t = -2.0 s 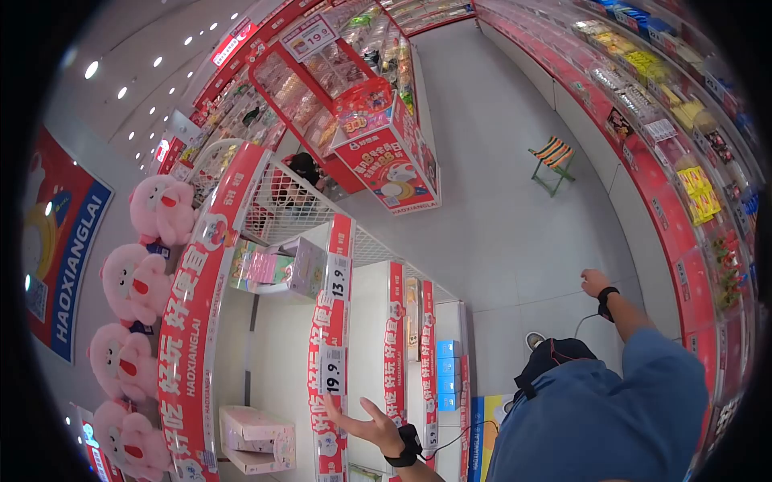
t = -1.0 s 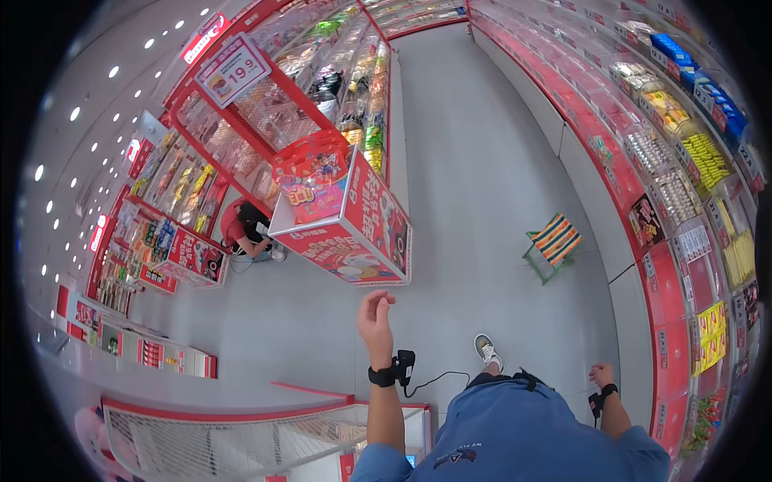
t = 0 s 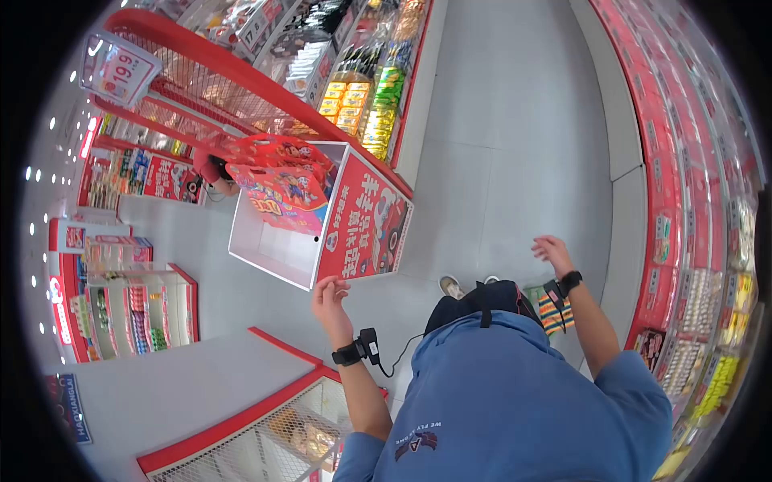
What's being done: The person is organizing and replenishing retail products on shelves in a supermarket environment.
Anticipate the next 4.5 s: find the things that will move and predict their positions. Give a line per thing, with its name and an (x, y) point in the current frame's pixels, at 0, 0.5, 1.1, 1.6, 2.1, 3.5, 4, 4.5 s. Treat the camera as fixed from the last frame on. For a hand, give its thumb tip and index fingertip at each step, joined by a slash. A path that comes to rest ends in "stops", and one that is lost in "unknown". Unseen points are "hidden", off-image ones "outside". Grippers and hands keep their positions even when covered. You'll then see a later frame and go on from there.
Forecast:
red cartoon cheese-stick bag: (280, 145) (280, 145) (280, 145) (267, 206) (246, 209) (208, 168) stops
red cartoon cheese-stick bag: (280, 158) (280, 158) (269, 159) (267, 235) (257, 233) (242, 203) (255, 197) (241, 213)
red cartoon cheese-stick bag: (280, 193) (280, 193) (281, 191) (299, 254) (291, 253) (274, 250) stops
left hand: (329, 283)/(334, 277) (264, 239)/(268, 233) (225, 205)/(223, 193) (242, 229)/(245, 224) (233, 233)/(236, 225) (226, 239)/(222, 236) (233, 243)/(226, 243) (231, 232)/(223, 215)
right hand: (538, 239)/(533, 240) (332, 163)/(333, 138) (296, 165)/(295, 159) (288, 239)/(284, 229) (280, 227)/(282, 222) (266, 187)/(270, 186) (279, 185)/(286, 184) (262, 223)/(266, 221)

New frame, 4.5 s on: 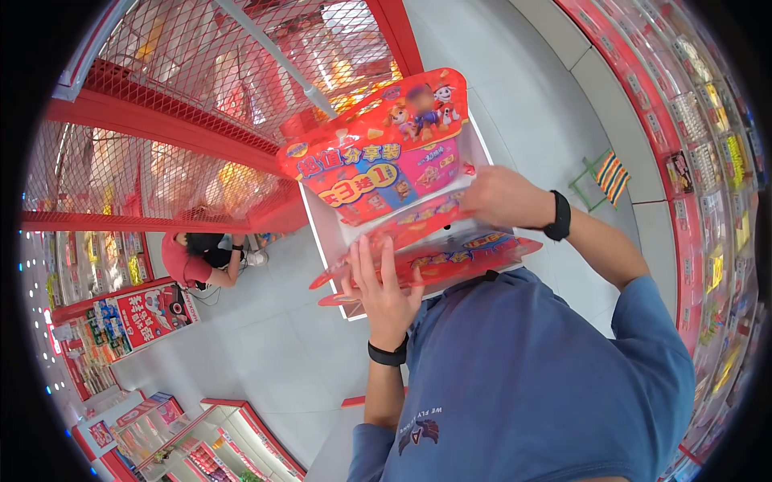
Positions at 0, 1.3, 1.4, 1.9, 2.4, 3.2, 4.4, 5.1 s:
red cartoon cheese-stick bag: (376, 151) (390, 225) (398, 225) (377, 204) (383, 234) (411, 224) (416, 230) (409, 231)
red cartoon cheese-stick bag: (408, 229) (420, 247) (425, 248) (425, 246) (418, 257) (431, 247) (436, 254) (433, 253)
red cartoon cheese-stick bag: (449, 263) (440, 266) (441, 267) (443, 267) (435, 274) (445, 279) stops
left hand: (411, 268)/(393, 246) (404, 257)/(384, 231) (410, 256)/(401, 232) (410, 261)/(393, 239) (415, 267)/(394, 227) (410, 274)/(404, 233) (415, 261)/(410, 240) (418, 265)/(412, 242)
right hand: (472, 214)/(471, 208) (445, 222)/(445, 218) (449, 230)/(450, 223) (418, 170)/(417, 170) (443, 231)/(437, 228) unknown

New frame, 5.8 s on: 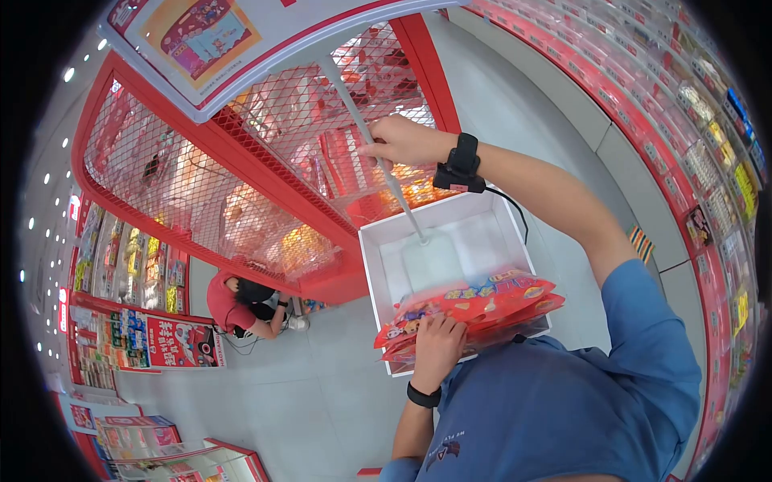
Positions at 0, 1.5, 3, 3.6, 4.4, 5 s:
red cartoon cheese-stick bag: (461, 301) (462, 304) (435, 204) stops
red cartoon cheese-stick bag: (476, 322) (485, 326) (442, 242) stops
red cartoon cheese-stick bag: (485, 337) (496, 334) (454, 314) stops
19.9 price sign on a pole stand: (253, 34) (230, 58) (231, 18) (221, 10) (221, 5) (207, 81)
left hand: (464, 331)/(460, 329) (462, 339)/(465, 329) (342, 263)/(339, 236) (240, 95)/(254, 78) (249, 89)/(258, 79) (324, 195)/(310, 181)
right hand: (360, 153)/(378, 159) (334, 156)/(348, 164) outside outside outside (467, 143)/(468, 144)

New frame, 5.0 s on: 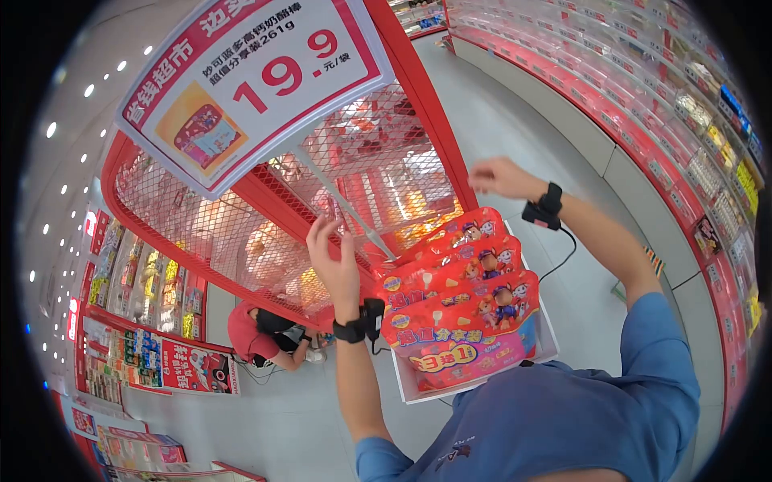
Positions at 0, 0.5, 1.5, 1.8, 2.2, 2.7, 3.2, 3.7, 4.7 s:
red cartoon cheese-stick bag: (446, 239) (446, 239) (438, 281) (442, 277) (443, 283) (438, 291) (429, 304) (434, 265) (428, 232)
red cartoon cheese-stick bag: (452, 274) (452, 280) (475, 347) (476, 348) (479, 345) (480, 345) (480, 347) (482, 347) (465, 342)
red cartoon cheese-stick bag: (462, 334) (462, 334) (474, 358) (477, 359) (480, 355) (481, 353) (479, 358) (484, 359) (472, 357)
left hand: (345, 234)/(333, 222) (380, 286)/(370, 274) (416, 391)/(419, 382) (416, 389)/(419, 381) (417, 390)/(420, 383) (415, 386)/(419, 381) (416, 385)/(421, 382) (416, 386)/(419, 380) (392, 368)/(373, 360)
right hand: (470, 184)/(472, 185) (500, 257)/(494, 251) (492, 231)/(493, 225) (483, 231)/(478, 217) (449, 242)/(449, 238) (447, 269)/(457, 266) (443, 286)/(449, 284) (430, 247)/(437, 243) (471, 334)/(480, 328)

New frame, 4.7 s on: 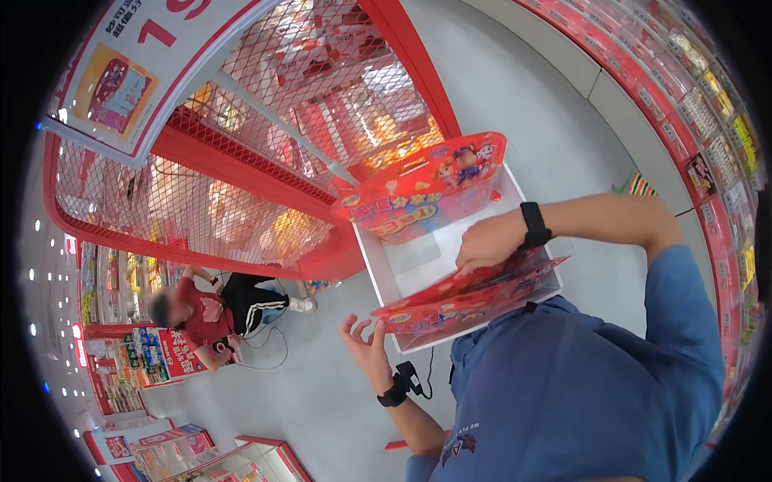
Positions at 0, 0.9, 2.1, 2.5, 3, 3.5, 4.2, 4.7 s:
red cartoon cheese-stick bag: (425, 187) (425, 187) (425, 187) (425, 187) (425, 187) (411, 197) (422, 196) (411, 187)
red cartoon cheese-stick bag: (458, 287) (422, 208) (417, 204) (431, 237) (469, 270) (472, 280) stops
red cartoon cheese-stick bag: (470, 311) (471, 308) (475, 303) (471, 296) (476, 304) (479, 308) (486, 306) (483, 303)
left hand: (378, 323)/(356, 316) (391, 329)/(388, 327) (393, 324)/(388, 321) (410, 316)/(374, 294) (405, 312)/(400, 312) (409, 323)/(402, 322) stops
right hand: (465, 276)/(473, 267) (427, 176)/(430, 170) (450, 165)/(446, 161) (471, 222)/(463, 222) (487, 263)/(478, 260) (419, 172)/(420, 167) (418, 172)/(417, 167) (408, 158)/(401, 148)

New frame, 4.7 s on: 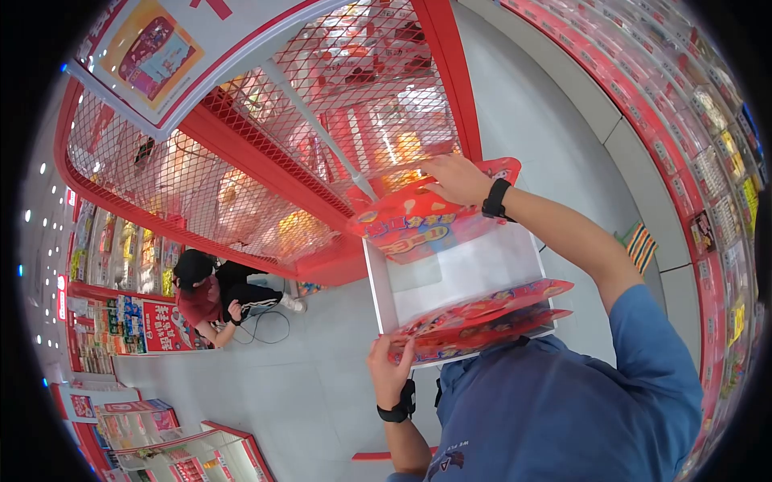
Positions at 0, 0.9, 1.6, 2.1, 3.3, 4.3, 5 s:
red cartoon cheese-stick bag: (432, 213) (428, 192) stops
red cartoon cheese-stick bag: (476, 307) (448, 288) (436, 234) (424, 231) (444, 225) stops
red cartoon cheese-stick bag: (482, 335) (466, 336) (480, 335) (471, 338) (476, 329) (450, 260) (449, 253)
left hand: (410, 342)/(403, 340) (413, 338)/(378, 313) (422, 345)/(411, 343) (419, 340)/(408, 339) (419, 332)/(409, 331) (367, 272)/(361, 269) (362, 274)/(356, 266)
right hand: (432, 184)/(427, 172) (470, 258)/(472, 255) (447, 197)/(449, 198) (448, 199)/(447, 193) (537, 245)/(530, 237) (529, 227)/(530, 223) (548, 218)/(547, 205)

